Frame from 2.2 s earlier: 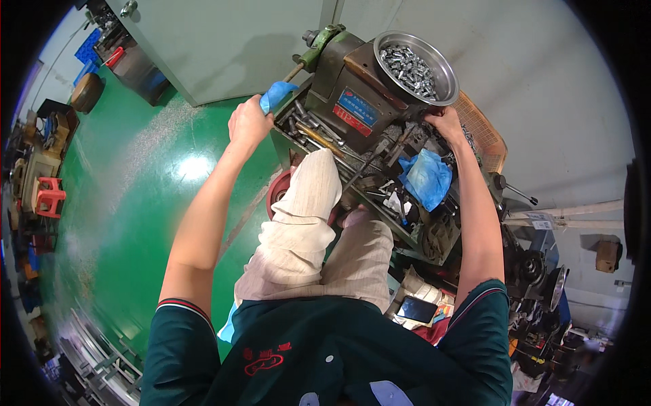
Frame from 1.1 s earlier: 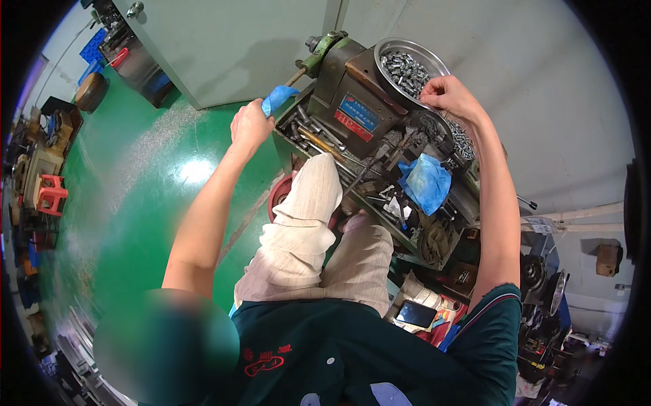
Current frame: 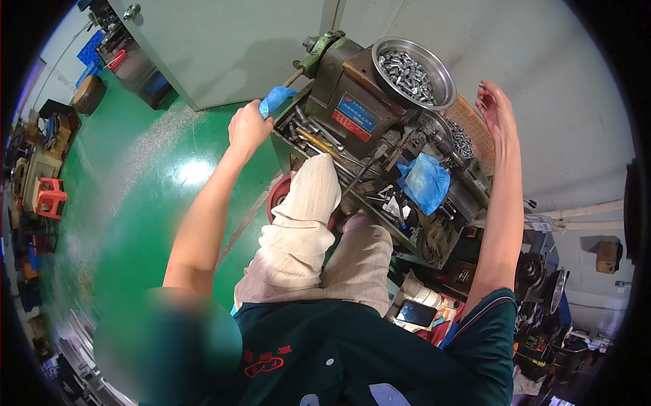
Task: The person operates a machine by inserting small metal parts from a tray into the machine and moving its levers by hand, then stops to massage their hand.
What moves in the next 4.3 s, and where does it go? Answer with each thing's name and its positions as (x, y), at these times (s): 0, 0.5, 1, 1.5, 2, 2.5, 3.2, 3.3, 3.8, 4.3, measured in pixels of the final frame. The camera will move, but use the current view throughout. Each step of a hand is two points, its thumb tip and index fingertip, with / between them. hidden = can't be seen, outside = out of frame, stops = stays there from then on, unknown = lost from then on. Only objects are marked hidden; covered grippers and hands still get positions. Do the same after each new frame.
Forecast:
lever with blue-wrapped handle: (276, 98) (273, 99) (274, 99) (275, 98) (249, 84) stops
steel lever with black knob: (529, 202) (529, 202) (529, 202) (529, 202) (529, 202) (529, 202) (506, 211) stops
small metal part: (482, 85) (431, 116) hidden hidden hidden hidden hidden hidden hidden hidden
left hand: (265, 119)/(259, 111) (265, 118)/(257, 110) (265, 118)/(258, 110) (267, 119)/(259, 110) (231, 101)/(233, 94) stops
right hand: (482, 84)/(477, 79) (431, 117)/(430, 110) (423, 123)/(423, 116) (419, 121)/(419, 113) (419, 123)/(419, 112) (510, 163)/(515, 171) (512, 225)/(515, 239) stops

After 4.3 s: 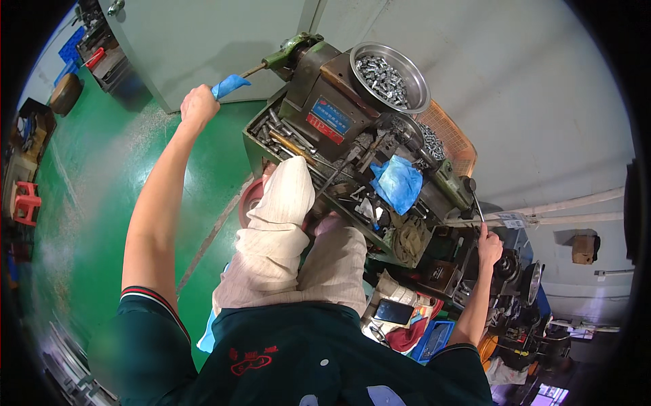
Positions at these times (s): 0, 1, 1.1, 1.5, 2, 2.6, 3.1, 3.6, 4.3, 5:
lever with blue-wrapped handle: (230, 85) (228, 86) (228, 86) (228, 86) (240, 93) (255, 101) stops
steel lever with black knob: (479, 210) (491, 195) stops
small metal part: hidden hidden hidden hidden hidden hidden hidden (401, 123) (450, 140) hidden
right hand: (483, 223)/(486, 237) (433, 134)/(435, 134) (422, 129)/(424, 130) (405, 126)/(408, 128) (400, 126)/(403, 122) (397, 127)/(401, 115) (395, 125)/(395, 115) (400, 124)/(403, 122) (451, 141)/(454, 143) (418, 78)/(417, 77)

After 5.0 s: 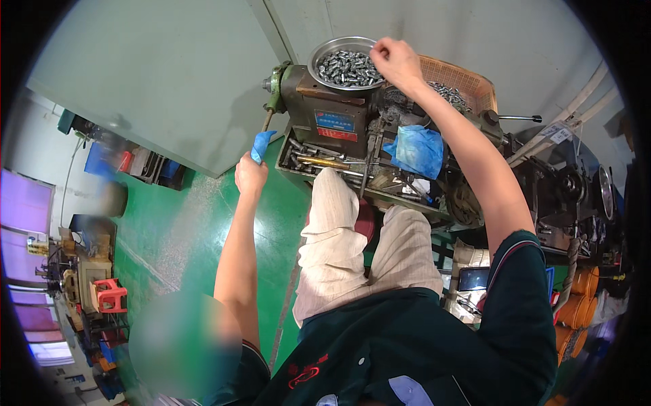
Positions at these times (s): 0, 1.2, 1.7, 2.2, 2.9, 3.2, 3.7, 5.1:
left hand: (261, 162)/(253, 156) (404, 331)/(399, 308) (383, 308)/(383, 290) (401, 273)/(405, 255) (432, 286)/(437, 270) (445, 301)/(450, 283) (478, 326)/(485, 310) (476, 300)/(488, 274)
right hand: (376, 48)/(378, 47) (361, 57)/(366, 57) (363, 57)/(368, 57) (362, 58)/(366, 60) (360, 58)/(364, 59) (364, 59)/(368, 58) (360, 56)/(365, 54) (363, 59)/(367, 60)

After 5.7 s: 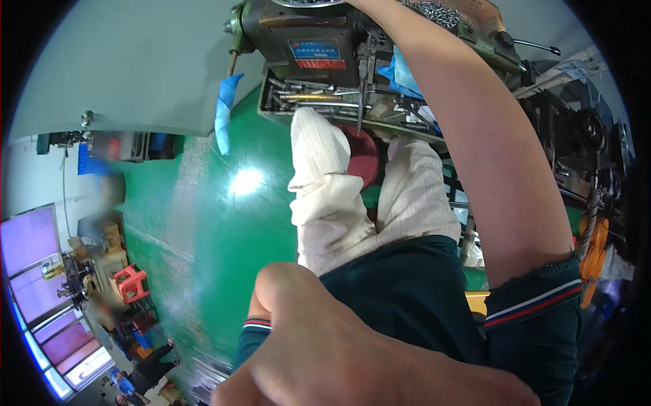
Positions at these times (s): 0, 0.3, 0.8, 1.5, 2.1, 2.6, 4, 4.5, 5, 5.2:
left hand: outside/(542, 370) outside/(519, 392) outside outside outside outside outside outside outside outside

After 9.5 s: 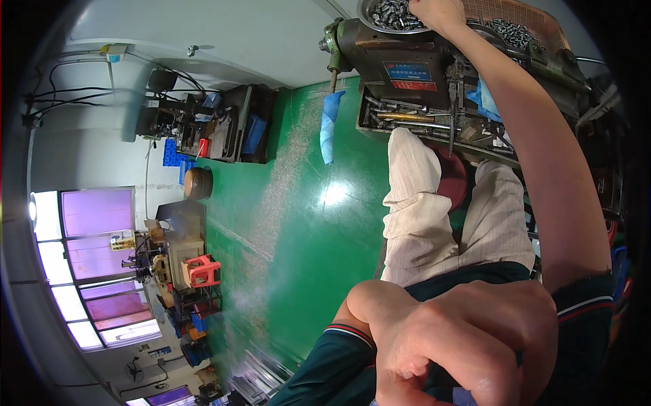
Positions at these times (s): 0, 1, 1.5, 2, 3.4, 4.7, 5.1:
left hand: outside outside outside outside (483, 397)/(516, 403) (513, 359)/(528, 357) (514, 356)/(530, 354)

